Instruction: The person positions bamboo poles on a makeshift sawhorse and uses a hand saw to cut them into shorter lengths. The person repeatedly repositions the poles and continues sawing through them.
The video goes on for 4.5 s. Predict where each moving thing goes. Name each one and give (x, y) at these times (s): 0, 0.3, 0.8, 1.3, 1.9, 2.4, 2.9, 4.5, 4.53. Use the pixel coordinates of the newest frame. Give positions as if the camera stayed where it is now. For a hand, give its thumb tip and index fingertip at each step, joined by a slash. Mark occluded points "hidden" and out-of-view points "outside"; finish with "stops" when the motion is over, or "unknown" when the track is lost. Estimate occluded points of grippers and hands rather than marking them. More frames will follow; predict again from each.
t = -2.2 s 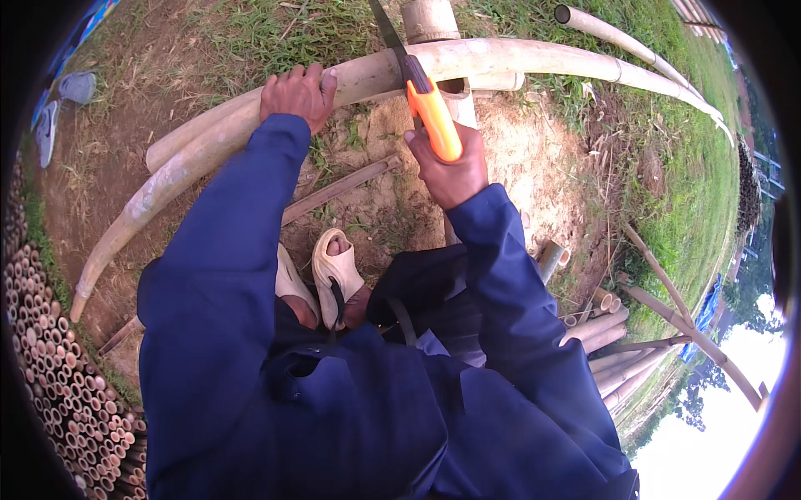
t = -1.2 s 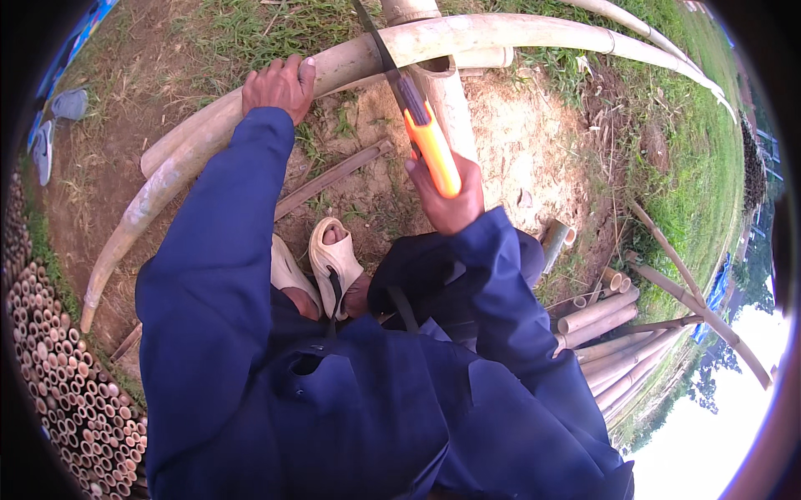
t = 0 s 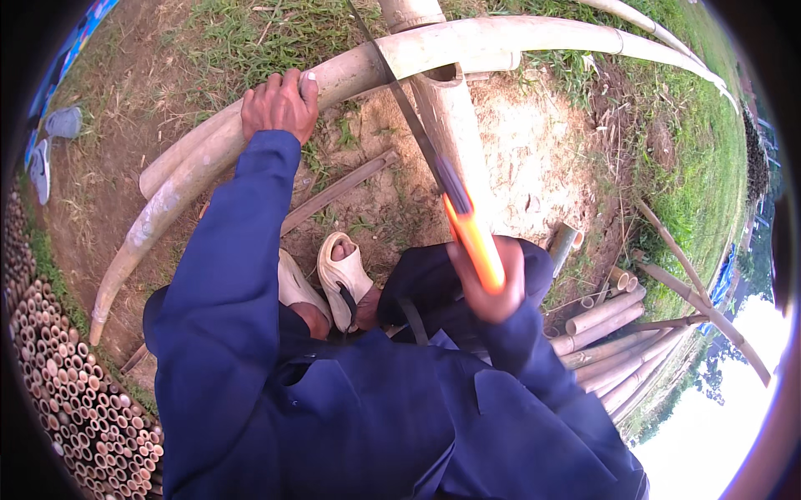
hand saw with orange handle: (447, 179) (448, 182) (451, 198) (444, 200) (454, 207) (462, 203) (455, 215) (445, 173) (449, 182)
long bamboo pole: (453, 40) (455, 35) (451, 36) (444, 34) (447, 43) (449, 42) (456, 42) (504, 91) (504, 92)
left hand: (307, 80)/(295, 80) (303, 78)/(289, 78) (302, 77)/(289, 76) (302, 75)/(288, 74) (309, 77)/(294, 79) (311, 77)/(296, 79) (313, 76)/(298, 78) (334, 174)/(317, 136) (334, 174)/(317, 136)
right hand: (449, 245)/(451, 227) (447, 249)/(453, 240) (446, 256)/(449, 247) (436, 256)/(441, 242) (450, 259)/(453, 234) (464, 260)/(466, 241) (452, 277)/(456, 261) (444, 250)/(451, 243) (449, 261)/(455, 253)

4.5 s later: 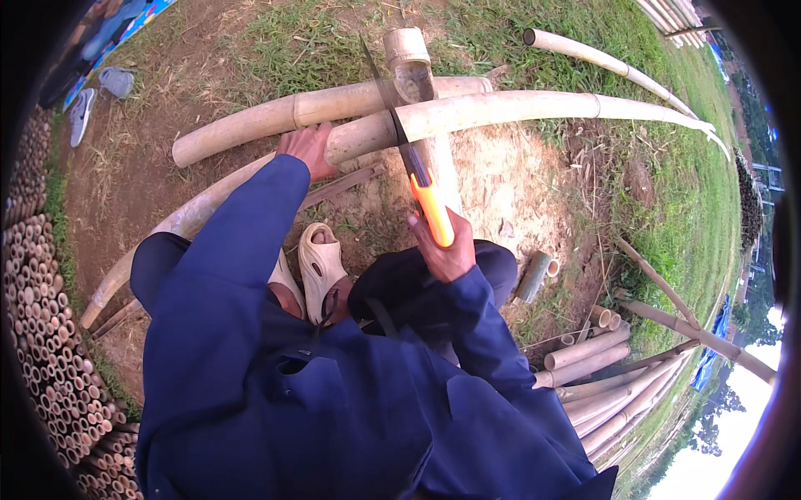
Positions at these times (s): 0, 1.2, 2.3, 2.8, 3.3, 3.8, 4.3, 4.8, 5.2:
hand saw with orange handle: (414, 161) (443, 255) (414, 155) (409, 138) (400, 132) (412, 189) (406, 186) (404, 182) (391, 136)
long bamboo pole: (469, 110) (457, 110) (461, 110) (464, 110) (468, 109) (469, 101) (474, 98) (472, 97) (486, 102)
right hand: (411, 227)/(418, 226) (436, 295)/(440, 274) (415, 216)/(422, 218) (405, 203)/(415, 208) (396, 185)/(405, 187) (408, 252)/(416, 239) (398, 245)/(407, 239) (395, 233)/(406, 225) (391, 196)/(397, 191)

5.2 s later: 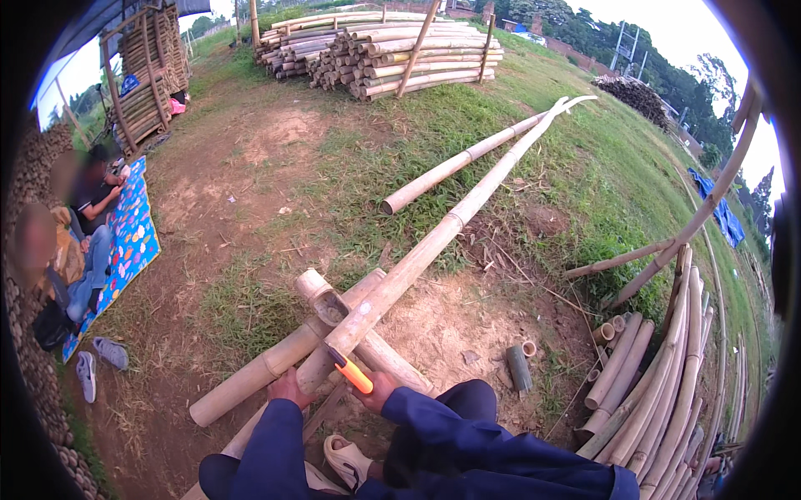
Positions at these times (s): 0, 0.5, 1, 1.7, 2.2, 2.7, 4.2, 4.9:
hand saw with orange handle: (338, 359) (331, 356) (344, 355) (385, 400) (334, 350) (343, 354) (356, 366) (395, 400)
long bamboo pole: (390, 287) (386, 285) (373, 309) (363, 310) (365, 310) (365, 313) (359, 316) (352, 320)
right hand: (362, 396)/(366, 391) (354, 391)/(359, 385) (364, 393)/(376, 393) (404, 433)/(403, 424) (350, 384)/(360, 379) (367, 392)/(376, 393) (378, 403)/(385, 402) (409, 425)/(407, 417)

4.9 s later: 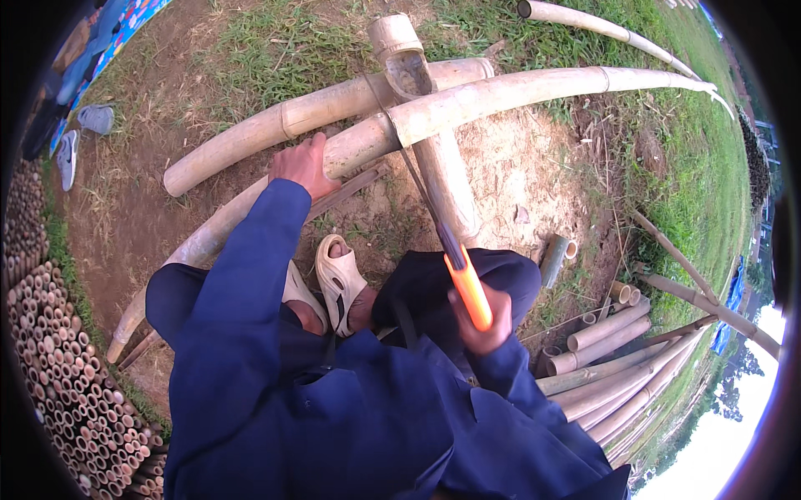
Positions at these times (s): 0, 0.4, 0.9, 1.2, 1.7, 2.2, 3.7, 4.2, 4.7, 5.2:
hand saw with orange handle: (447, 239) (459, 268) (422, 183) (422, 175) (472, 189) (461, 237) (438, 212) (576, 299) (519, 309) (549, 226)
long bamboo pole: (456, 106) (459, 106) (470, 128) (473, 119) (473, 105) (472, 102) (570, 87) stops
cut greenish bamboo length: hidden hidden hidden hidden hidden hidden (256, 223) (230, 240) (256, 218) (256, 218)
left hand: (334, 185)/(321, 149) (329, 184)/(318, 146) (340, 201)/(330, 168) (340, 196)/(327, 165) (332, 184)/(319, 147) (341, 182)/(322, 135) (345, 193)/(335, 159) (331, 205)/(325, 169) (272, 156)/(261, 122) (180, 234)/(198, 221)
right hand: (448, 282)/(450, 269) (454, 303)/(454, 289) (423, 240)/(431, 237) (423, 230)/(430, 227) (471, 260)/(475, 244) (461, 296)/(464, 280) (454, 283)/(461, 272) (547, 331)/(553, 324) (504, 312)/(513, 311) (497, 316)/(506, 310)

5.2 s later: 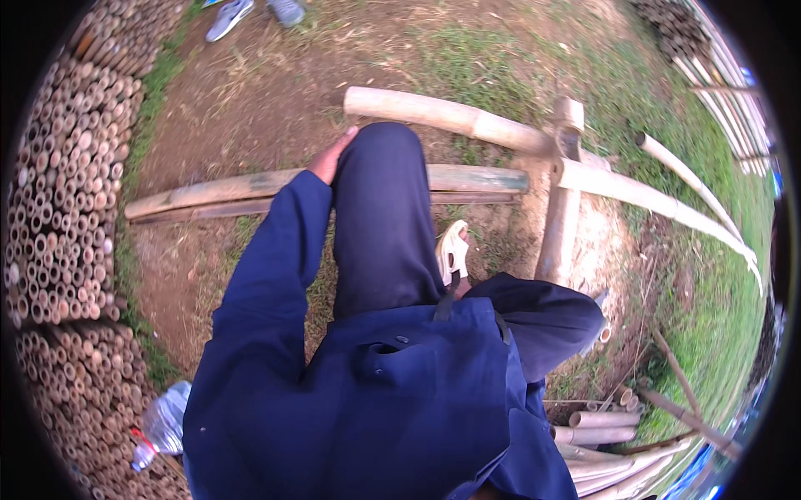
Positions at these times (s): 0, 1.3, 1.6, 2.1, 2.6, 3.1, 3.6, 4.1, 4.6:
long bamboo pole: (657, 203) (657, 203) (657, 203) (657, 203) (657, 203) (685, 205) (683, 212) (646, 185) (628, 198)
cut greenish bamboo length: (294, 182) (311, 178) (328, 178) (429, 175) stops
left hand: (349, 133)/(361, 138) (327, 206)/(323, 173) (315, 209)/(321, 176) (329, 159)/(326, 147) (544, 116)/(537, 104) (568, 188)/(570, 150) (557, 198)/(560, 167) (426, 157)/(441, 123) (410, 180)/(424, 145)
right hand: (527, 365)/(535, 364) (549, 379)/(557, 375) (543, 385)/(552, 380) (574, 350)/(586, 348) (560, 299)/(585, 297) stops

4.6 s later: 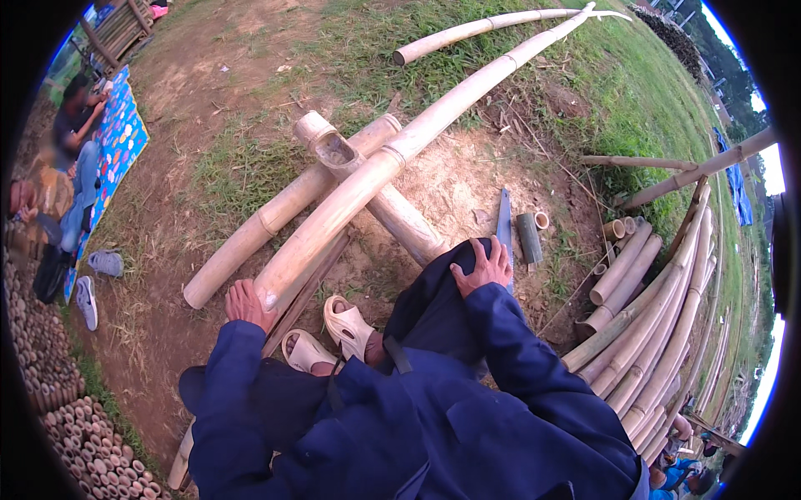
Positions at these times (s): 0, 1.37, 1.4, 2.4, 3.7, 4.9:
long bamboo pole: (400, 150) (417, 181) (412, 183) (354, 169) (357, 168) (234, 290)
left hand: (273, 312)/(252, 285) (362, 271)/(344, 246) (360, 274)/(342, 249) (186, 373)/(167, 334) (251, 302)/(231, 268) (216, 353)/(193, 318)
right hand: (454, 267)/(476, 239) (465, 272)/(483, 242) (466, 273)/(484, 244) (457, 266)/(475, 237) (456, 268)/(473, 241) (353, 270)/(338, 259)

